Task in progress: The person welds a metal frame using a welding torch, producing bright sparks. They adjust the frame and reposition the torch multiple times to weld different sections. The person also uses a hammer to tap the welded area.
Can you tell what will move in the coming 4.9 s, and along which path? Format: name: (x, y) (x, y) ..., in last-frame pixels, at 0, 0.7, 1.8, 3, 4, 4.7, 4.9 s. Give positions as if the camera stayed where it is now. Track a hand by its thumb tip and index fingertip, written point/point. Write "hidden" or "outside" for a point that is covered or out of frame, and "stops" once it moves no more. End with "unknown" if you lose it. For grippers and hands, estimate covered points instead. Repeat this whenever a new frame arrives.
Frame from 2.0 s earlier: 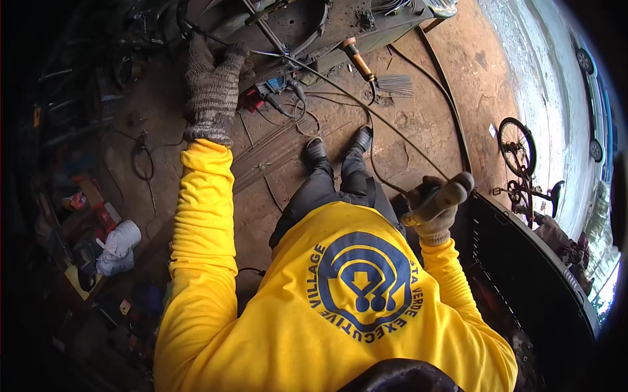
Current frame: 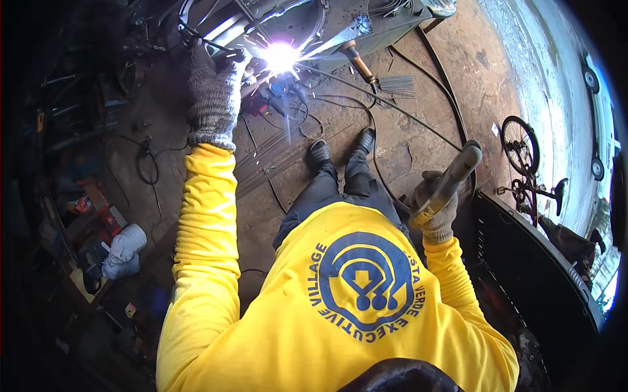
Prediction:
welding electrode holder with rod: (447, 184) (445, 182) (467, 187) (474, 192) (461, 207) (463, 200) (462, 199)
left hand: (248, 55)/(204, 36) (245, 53)/(208, 39) (246, 55)/(211, 41) (239, 80)/(214, 66) (273, 65)/(276, 68) (276, 80)/(277, 71) (280, 82)/(281, 72)
right hand: (419, 185)/(423, 174) (425, 182)/(421, 173) (452, 184)/(442, 174) (455, 185)/(455, 178) (449, 200)/(444, 198) (443, 196)/(444, 193) (444, 194)/(444, 192)

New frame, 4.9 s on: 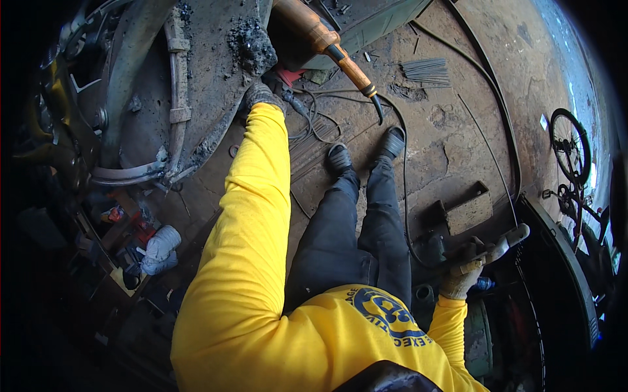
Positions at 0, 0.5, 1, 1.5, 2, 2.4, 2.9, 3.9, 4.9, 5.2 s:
welding electrode holder with rod: (490, 253) (490, 253) (491, 253) (499, 253) (526, 231) (528, 232) (530, 230) (499, 288) (497, 292) (494, 293)
short curved metal rod: (124, 177) (124, 177) (124, 177) (124, 177) (128, 186) (124, 232) (125, 280) (123, 195) (129, 185) (128, 183)
left hand: (271, 90)/(270, 76) (266, 88)/(267, 74) (259, 76)/(263, 74) (292, 158)/(293, 155) (148, 170)/(147, 167) (175, 122)/(159, 122) (148, 237)/(140, 223) (148, 160)/(157, 151) (148, 157)/(167, 145) (152, 154)/(164, 143)
right hand: (469, 244)/(471, 238) (469, 246)/(470, 240) (466, 247)/(467, 241) (483, 246)/(480, 243) (510, 230)/(506, 223) (520, 230)/(515, 226) (523, 227)/(520, 221) (482, 286)/(487, 277) (479, 290)/(485, 280) (478, 290)/(480, 281)

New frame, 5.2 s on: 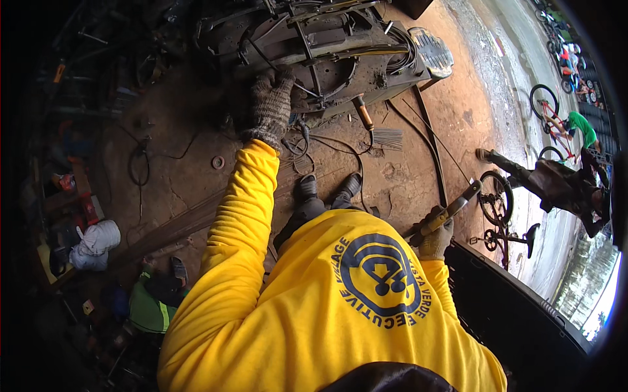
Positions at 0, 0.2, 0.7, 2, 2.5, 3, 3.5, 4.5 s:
short curved metal rod: (276, 72) (275, 70) (279, 73) (279, 91) (275, 89) (275, 83) (273, 83) (268, 87)
left hand: (291, 73)/(287, 76) (292, 74)/(285, 76) (301, 80)/(295, 70) (307, 91)/(297, 75) (304, 93)/(295, 75) (308, 91)/(268, 67) (301, 92)/(263, 67) (297, 90)/(262, 73)
right hand: (438, 211)/(437, 209) (437, 210)/(436, 208) (435, 210)/(434, 206) (444, 210)/(441, 211) (444, 202)/(441, 202) (443, 200)/(443, 202) (442, 194)/(441, 197) (448, 198)/(447, 196)

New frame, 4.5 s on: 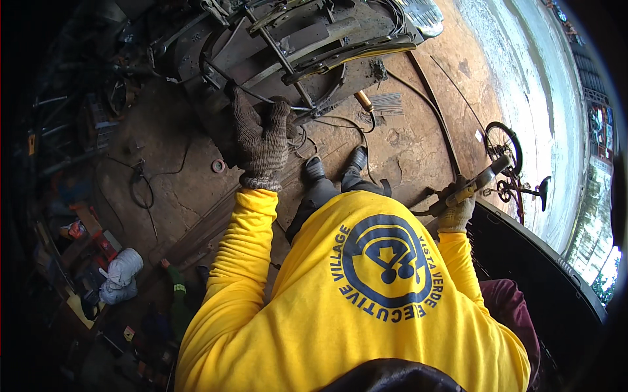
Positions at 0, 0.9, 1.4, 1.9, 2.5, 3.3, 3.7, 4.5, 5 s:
welding electrode holder with rod: (471, 186) (477, 212) (462, 207) (454, 199) (448, 195) (445, 195) (443, 203) (458, 203) (447, 203)
left hand: (285, 104)/(239, 89) (271, 98)/(234, 84) (264, 92)/(230, 80) stops
right hand: (463, 182)/(462, 179) (457, 213)/(457, 202) (441, 214)/(443, 201) (435, 208)/(436, 193) (428, 203)/(429, 190) (426, 200)/(427, 189) (423, 209)/(430, 194) (439, 204)/(438, 192) (429, 210)/(430, 196)

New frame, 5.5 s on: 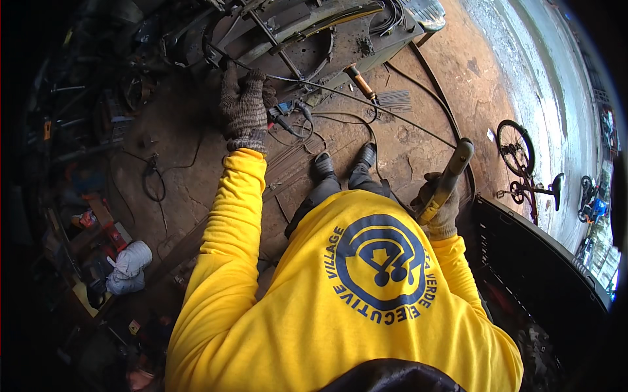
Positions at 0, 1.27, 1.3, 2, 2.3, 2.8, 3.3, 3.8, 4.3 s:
welding electrode holder with rod: (446, 182) (454, 183) (454, 182) (450, 177) (451, 175) (446, 186) (454, 170) (455, 178) (452, 175)
right hand: (424, 190)/(428, 176) (433, 192)/(438, 175) (432, 191)/(437, 175) (428, 186)/(433, 172) (431, 184)/(433, 170) (427, 187)/(437, 171) (437, 181)/(434, 170) (436, 187)/(438, 171) (432, 185)/(435, 167)

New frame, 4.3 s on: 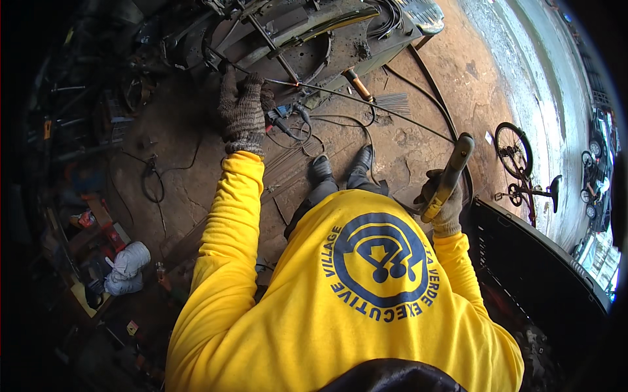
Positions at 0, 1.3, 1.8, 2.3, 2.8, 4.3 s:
right hand: (427, 188)/(430, 170) (439, 179)/(438, 170) (437, 185)/(435, 171) (433, 186)/(432, 170) (431, 184)/(432, 171) (429, 180)/(427, 172)

